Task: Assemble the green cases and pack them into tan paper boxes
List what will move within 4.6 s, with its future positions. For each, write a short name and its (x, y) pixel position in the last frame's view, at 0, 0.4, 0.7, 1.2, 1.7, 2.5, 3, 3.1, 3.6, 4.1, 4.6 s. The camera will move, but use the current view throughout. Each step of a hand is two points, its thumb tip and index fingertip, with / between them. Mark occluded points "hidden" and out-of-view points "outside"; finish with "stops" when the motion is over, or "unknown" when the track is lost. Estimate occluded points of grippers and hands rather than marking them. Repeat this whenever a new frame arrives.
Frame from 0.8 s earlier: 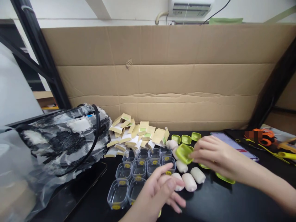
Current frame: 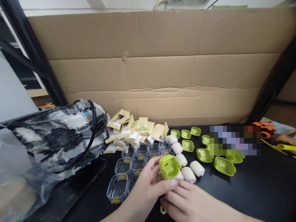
green case shell: (170, 166) (170, 164) (173, 168) (175, 175) (174, 173) (178, 180) (177, 177) (173, 175) (169, 187) (178, 178) (173, 182)
yellow-green loop strap: (163, 210) (176, 184) (184, 166) (179, 170) (174, 174) (173, 173) (172, 172) (171, 171) (174, 173) (176, 175) hidden
white rounded pod: (197, 168) (197, 168) (197, 168) (197, 168) (197, 168) (197, 168) (197, 168) (197, 168) (197, 168) (200, 152) (182, 184)
left hand: (180, 182)/(170, 160) (172, 166)/(175, 162) (177, 176)/(176, 165) (186, 191)/(181, 174) (172, 176)/(176, 163) (179, 183)/(183, 168) (179, 183)/(179, 166) (174, 178)/(176, 164) (177, 177)/(175, 181) (175, 176)/(184, 173) (172, 172)/(182, 176)
right hand: (166, 206)/(161, 204) (176, 217)/(171, 218) (189, 169)/(184, 166) (183, 171)/(182, 176) (181, 172)/(174, 160) (178, 174)/(179, 172) (179, 174)/(179, 169) (186, 164)/(182, 157) (202, 175)/(193, 168) (201, 158)/(196, 148) (192, 191)/(180, 184)

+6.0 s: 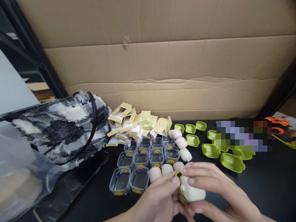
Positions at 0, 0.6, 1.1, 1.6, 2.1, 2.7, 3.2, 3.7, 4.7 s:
green case shell: (180, 187) (180, 188) (182, 195) (181, 196) (181, 178) (185, 183) (181, 181) (181, 182) (184, 181)
white rounded pod: (192, 189) (191, 189) (194, 196) (192, 197) (186, 193) (191, 200) (183, 197) (184, 196) (181, 194)
left hand: (182, 176)/(195, 181) (183, 177)/(193, 184) (186, 186)/(196, 190) (178, 175)/(195, 186) (196, 211)/(186, 170) outside/(195, 180) (202, 211)/(191, 185) (203, 212)/(191, 184) (175, 167)/(189, 174)
right hand: (194, 203)/(183, 184) (195, 199)/(183, 188) (192, 201)/(183, 194) (190, 209)/(177, 190) (201, 192)/(195, 188) (198, 198)/(195, 200) (196, 204)/(190, 202) (194, 202)/(192, 203) (192, 204)/(180, 175)

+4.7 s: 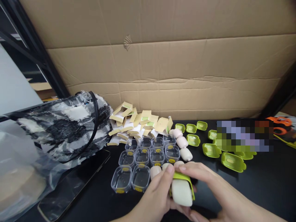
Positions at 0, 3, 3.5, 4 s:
green case shell: (184, 179) (199, 155) stops
green case shell: (212, 150) (202, 179) (196, 189) (191, 199)
pale pink rounded pod: (182, 142) (182, 142) (181, 141) (188, 137)
left hand: (176, 165)/(190, 173) (182, 189)/(193, 179) unknown
right hand: (192, 203)/(180, 173) (202, 186)/(194, 159) (185, 143)/(187, 139) (188, 136)/(185, 130)

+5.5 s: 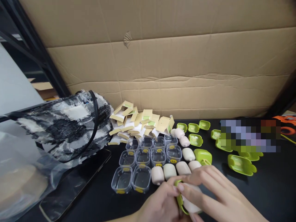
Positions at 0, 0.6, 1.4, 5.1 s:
green case shell: (181, 199) (182, 206) (182, 211) (208, 149)
pale pink rounded pod: (192, 199) (194, 204) (195, 212) (213, 150)
green case shell: (241, 165) (241, 165) (241, 165) (189, 202)
left hand: (181, 188)/(194, 182) (182, 201)/(187, 192) (184, 208)/(188, 197) (195, 214)/(194, 203)
right hand: (191, 199)/(179, 190) (188, 203)/(181, 199) (191, 211)/(183, 214) (176, 128)/(177, 129)

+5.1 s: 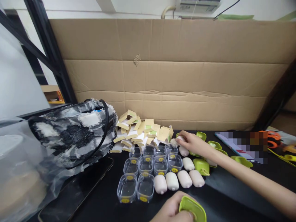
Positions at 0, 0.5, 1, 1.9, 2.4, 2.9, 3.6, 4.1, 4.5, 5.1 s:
green case shell: (193, 210) (192, 207) (191, 204) (183, 198) (185, 205) (188, 219) (188, 220) (186, 216) (189, 219) (193, 206)
pale pink rounded pod: (181, 140) (187, 154) (201, 186) (194, 199) (192, 201) (198, 218) (198, 218) (195, 210) (197, 213) (193, 203)

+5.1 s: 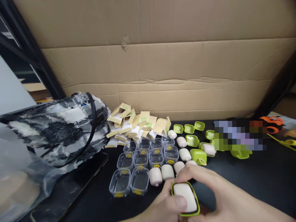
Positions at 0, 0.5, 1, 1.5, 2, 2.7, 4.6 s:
green case shell: (185, 200) (202, 130) (201, 138) hidden hidden (200, 142) (200, 142)
pale pink rounded pod: (186, 197) (205, 127) (201, 134) (203, 137) (206, 141) stops
green case shell: (192, 141) (192, 141) (192, 141) (192, 140) (197, 152) (188, 204) (179, 213)
pale pink rounded pod: (191, 165) (191, 165) (191, 165) (191, 165) (191, 165) (192, 168) (188, 209)
left hand: (181, 199)/(188, 184) (187, 208)/(194, 200) (187, 217)/(193, 200) (184, 221)/(193, 203) (193, 218)/(194, 190) (198, 210)/(190, 206) (173, 205)/(174, 200)
right hand: (194, 215)/(178, 189) (202, 132)/(201, 125) (202, 137)/(197, 132) (194, 136)/(192, 136) (200, 143)/(200, 147) (195, 182)/(193, 164) (185, 217)/(178, 208)

